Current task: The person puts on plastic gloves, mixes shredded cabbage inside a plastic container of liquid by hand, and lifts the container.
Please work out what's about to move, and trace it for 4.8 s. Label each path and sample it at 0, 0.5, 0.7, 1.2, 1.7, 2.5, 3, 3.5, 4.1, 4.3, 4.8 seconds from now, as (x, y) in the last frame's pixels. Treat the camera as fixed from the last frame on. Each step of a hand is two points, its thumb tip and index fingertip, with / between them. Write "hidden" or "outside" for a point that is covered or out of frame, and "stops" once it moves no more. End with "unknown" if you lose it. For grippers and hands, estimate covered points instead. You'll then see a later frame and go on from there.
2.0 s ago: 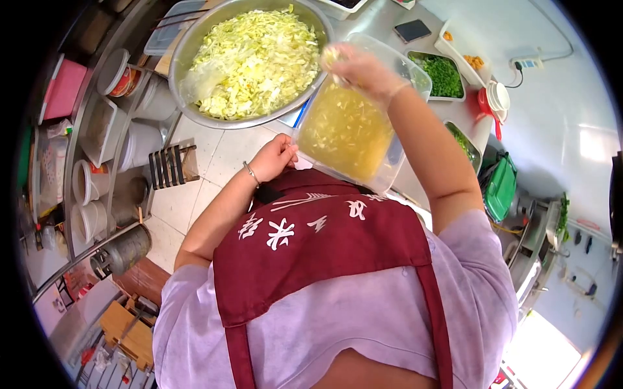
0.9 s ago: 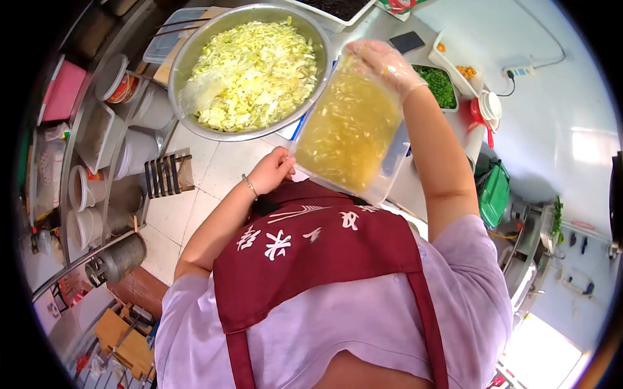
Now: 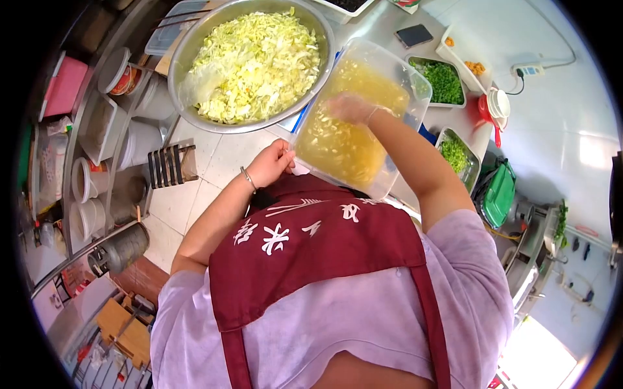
clear plastic glove: (350, 108) (336, 152) (335, 153) (343, 145) (332, 47) (410, 72) (384, 87) (346, 116) (332, 153) (335, 153) (360, 128)
right hand: (330, 118)/(325, 110) (314, 160)/(309, 156) (311, 163)/(306, 157) (317, 149)/(313, 144) (288, 48)/(283, 28) (388, 59)/(393, 71) (367, 80)/(367, 71) (334, 127)/(323, 122) (307, 148)/(307, 151) (306, 158)/(303, 154) (332, 128)/(332, 122)

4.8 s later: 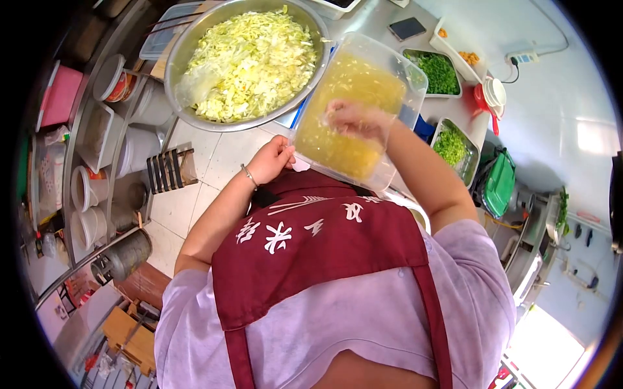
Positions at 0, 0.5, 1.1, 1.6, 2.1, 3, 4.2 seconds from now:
clear plastic glove: (358, 120) (299, 52) (334, 41) (362, 50) (398, 88) (343, 143) (305, 43)
right hand: (330, 120)/(330, 115) (268, 59)/(262, 45) (294, 39)/(278, 24) (337, 27)/(323, 29) (384, 96)/(374, 86) (318, 134)/(315, 141) (271, 46)/(272, 29)

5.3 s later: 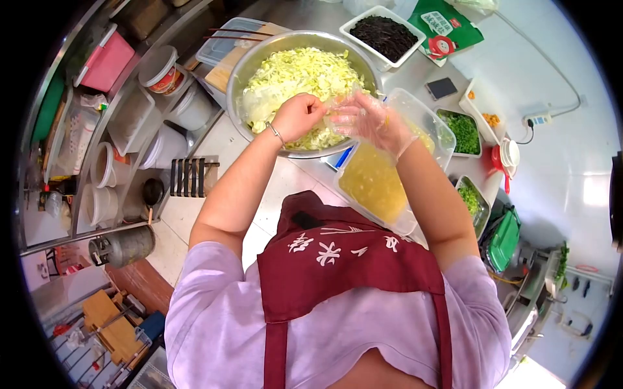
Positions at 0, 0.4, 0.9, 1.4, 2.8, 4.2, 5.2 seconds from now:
clear plastic glove: (370, 121) (367, 125) (367, 134) (347, 133) (345, 144) stops
pinch of shredded cabbage: hidden hidden hidden hidden (297, 51) (461, 138) hidden
left hand: (323, 111)/(319, 114) (320, 121)/(314, 122) (317, 119)/(312, 112) (313, 105)/(309, 102) (296, 60)/(295, 58) (461, 122)/(441, 122) (392, 140)/(395, 124)
right hand: (360, 91)/(344, 104) (355, 94)/(338, 104) (345, 113)/(332, 114) (339, 117)/(328, 120) (380, 154)/(371, 153) (406, 161)/(396, 163) (421, 181)/(414, 181)

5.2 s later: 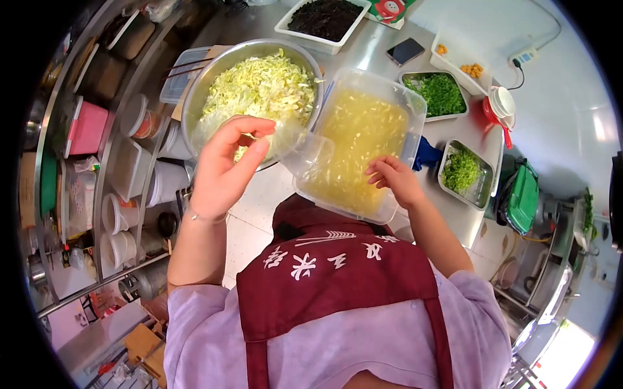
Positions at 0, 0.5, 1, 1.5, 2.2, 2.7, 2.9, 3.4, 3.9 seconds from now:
clear plastic container: (361, 144) (361, 144) (361, 144) (361, 144) (361, 144) (368, 150) (375, 157) (411, 225) (445, 330)
clear plastic glove: (303, 149) (294, 141) (252, 166) (255, 166) (255, 166) (255, 166) (255, 166) hidden hidden
left hand: (266, 145)/(269, 126) (280, 155)/(281, 146) (226, 182)/(248, 161) (261, 214)/(269, 203) (307, 178)/(303, 153) (317, 184)/(314, 159) (322, 191)/(317, 167) (351, 241)/(356, 217) (421, 334)/(437, 320)
right hand: (377, 163)/(371, 165) (373, 163)/(367, 166) (375, 166)/(368, 169) (435, 155)/(434, 151) (402, 155)/(407, 131) (414, 163)/(419, 131) (424, 172)/(427, 137) (445, 268)/(467, 242) (449, 369)/(470, 358)

